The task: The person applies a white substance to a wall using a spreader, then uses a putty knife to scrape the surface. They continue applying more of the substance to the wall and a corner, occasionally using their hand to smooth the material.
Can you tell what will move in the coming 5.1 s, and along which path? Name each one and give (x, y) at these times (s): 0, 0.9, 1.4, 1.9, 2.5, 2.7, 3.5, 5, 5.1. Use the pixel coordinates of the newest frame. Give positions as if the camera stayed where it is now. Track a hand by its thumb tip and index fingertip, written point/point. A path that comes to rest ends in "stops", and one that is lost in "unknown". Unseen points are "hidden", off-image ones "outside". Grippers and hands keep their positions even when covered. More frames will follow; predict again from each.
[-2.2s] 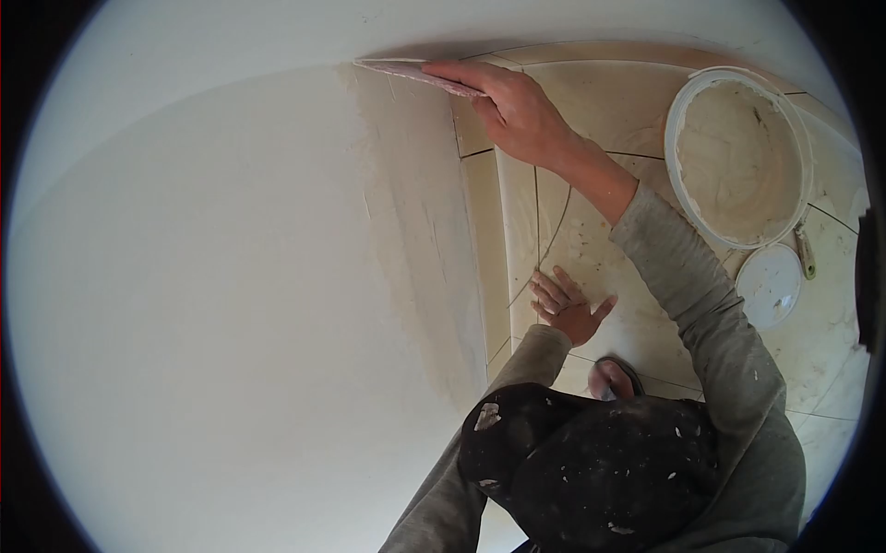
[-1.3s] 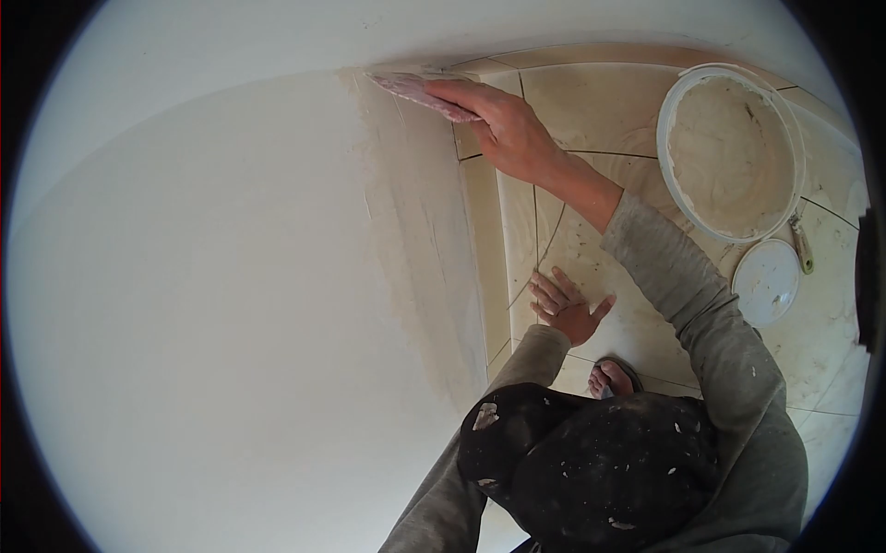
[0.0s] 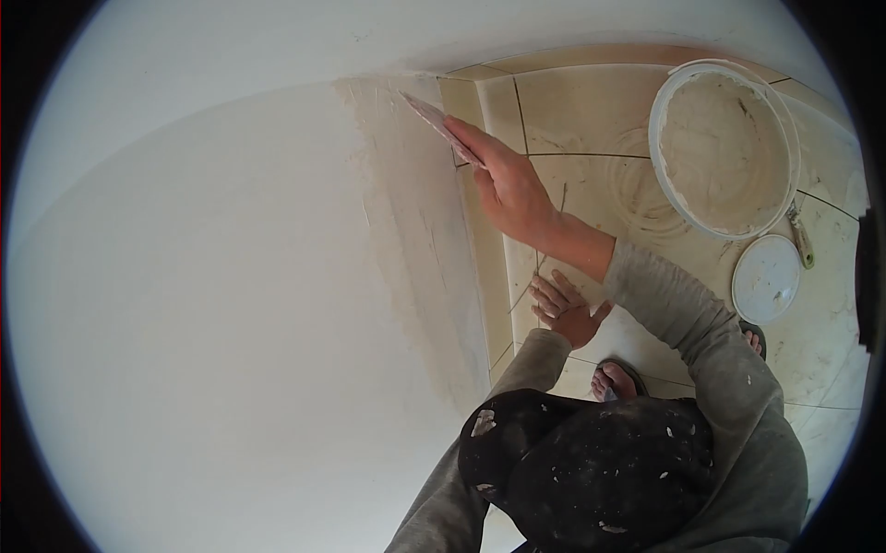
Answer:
red plastic plaster spreader: (442, 129) (441, 115) (393, 122) (432, 113) (447, 182) (443, 168) (445, 134) (455, 195) (449, 177)
left hand: (603, 308)/(565, 277) (602, 307)/(561, 275) (601, 315)/(593, 293) (608, 302)/(553, 276) (612, 304)/(552, 275) (605, 313)/(557, 280) (612, 302)/(548, 275) (599, 315)/(578, 285) (601, 311)/(576, 281)
right hand: (484, 173)/(454, 123) (466, 163)/(449, 122) (403, 168)/(398, 116) (487, 146)/(445, 108) (495, 196)/(454, 173) (485, 200)/(451, 172) (488, 161)/(450, 131) (491, 229)/(455, 203) (479, 212)/(444, 179)

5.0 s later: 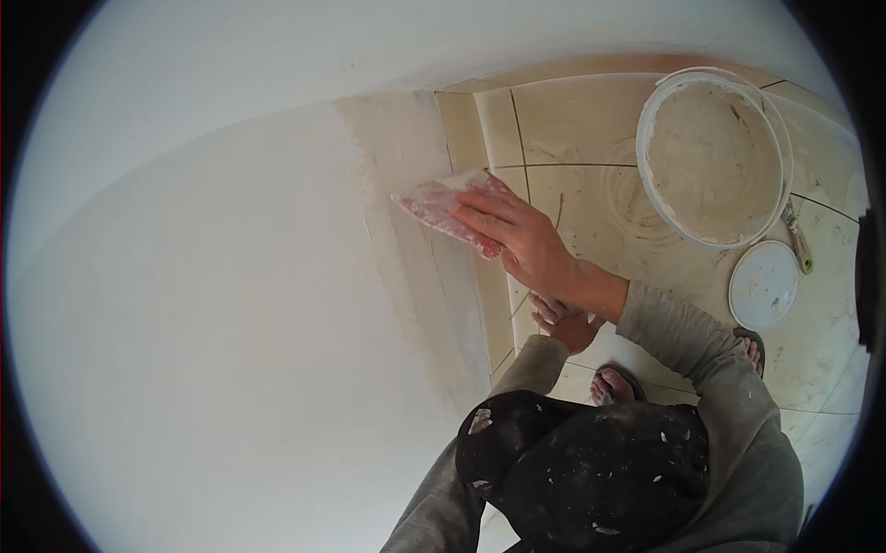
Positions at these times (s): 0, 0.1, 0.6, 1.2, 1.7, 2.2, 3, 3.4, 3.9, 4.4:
red plastic plaster spreader: (451, 209) (446, 192) (498, 164) (496, 174) (390, 150) (347, 212) (389, 137) (429, 150) (410, 161) (402, 120)
left hand: (599, 322)/(579, 292) (601, 318)/(577, 288) (613, 308)/(552, 280) unknown
right hand: (487, 240)/(452, 217) (476, 224)/(440, 194) (513, 178)/(504, 166) (510, 168)/(508, 172) (383, 158)/(398, 142) (393, 251)/(367, 195) (406, 171)/(402, 153) (479, 180)/(436, 149) (448, 199)/(405, 164) (455, 142)/(414, 112)

